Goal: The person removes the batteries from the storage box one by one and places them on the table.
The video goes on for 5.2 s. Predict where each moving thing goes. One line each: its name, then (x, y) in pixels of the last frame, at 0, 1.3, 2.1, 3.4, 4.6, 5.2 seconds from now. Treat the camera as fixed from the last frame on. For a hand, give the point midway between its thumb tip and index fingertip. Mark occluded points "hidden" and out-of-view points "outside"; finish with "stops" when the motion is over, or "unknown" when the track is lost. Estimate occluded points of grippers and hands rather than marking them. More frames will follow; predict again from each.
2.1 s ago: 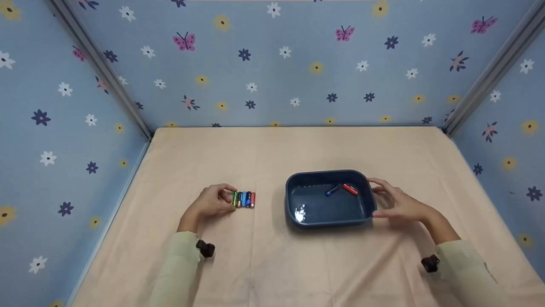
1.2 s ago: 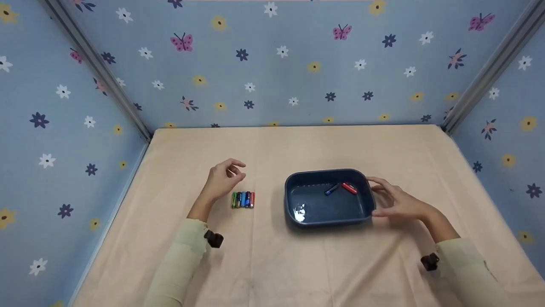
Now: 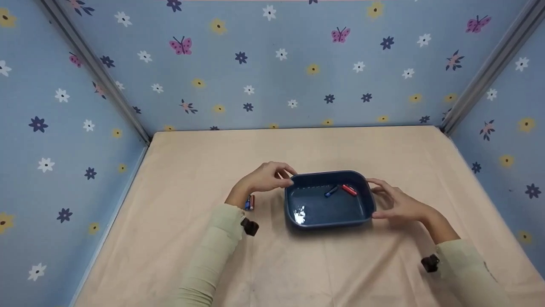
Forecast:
blue and black battery: (331, 191) (331, 191) (336, 195) (336, 196) (324, 193) (301, 186)
left hand: (289, 175) (323, 188) (328, 192) (330, 196) (318, 191) (295, 185)

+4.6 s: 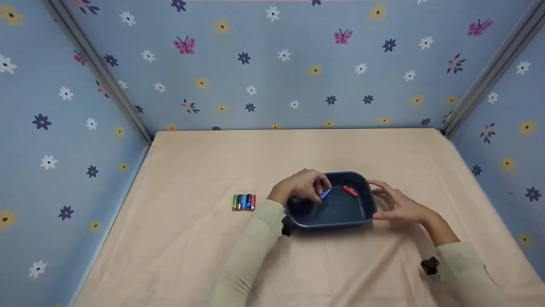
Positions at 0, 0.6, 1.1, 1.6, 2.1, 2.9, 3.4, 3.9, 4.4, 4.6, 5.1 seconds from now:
blue and black battery: (325, 194) (302, 187) (282, 186) (257, 184) (235, 184) (229, 201) stops
left hand: (319, 191) (296, 186) (277, 184) (253, 183) (229, 184) (224, 199) (225, 200) (225, 199) (224, 186) (225, 179) (236, 172)

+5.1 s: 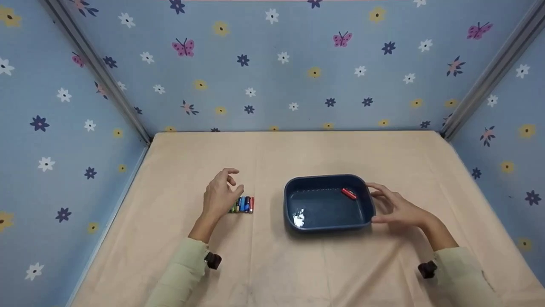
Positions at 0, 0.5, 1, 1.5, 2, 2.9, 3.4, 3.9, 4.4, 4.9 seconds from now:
left hand: (235, 175) (266, 181) (295, 186) (314, 185) (325, 183) (339, 186) (343, 188) (346, 190) stops

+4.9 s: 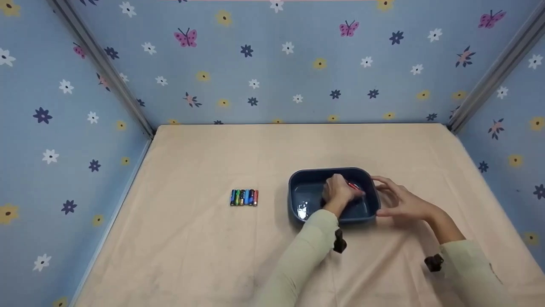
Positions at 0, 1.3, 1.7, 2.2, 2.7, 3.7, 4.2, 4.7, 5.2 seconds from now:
red battery: (355, 187) (356, 188) (356, 188) (354, 187) (352, 186) (349, 181) (346, 184) (342, 186) (317, 180)
left hand: (350, 187) (351, 187) (350, 187) (348, 187) (347, 188) (346, 182) (342, 185) (336, 185) (311, 178)

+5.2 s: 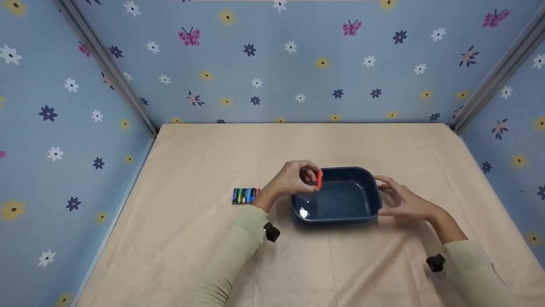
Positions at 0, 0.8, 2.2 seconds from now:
red battery: (319, 179) (271, 181) (229, 196)
left hand: (313, 177) (266, 178) (224, 194)

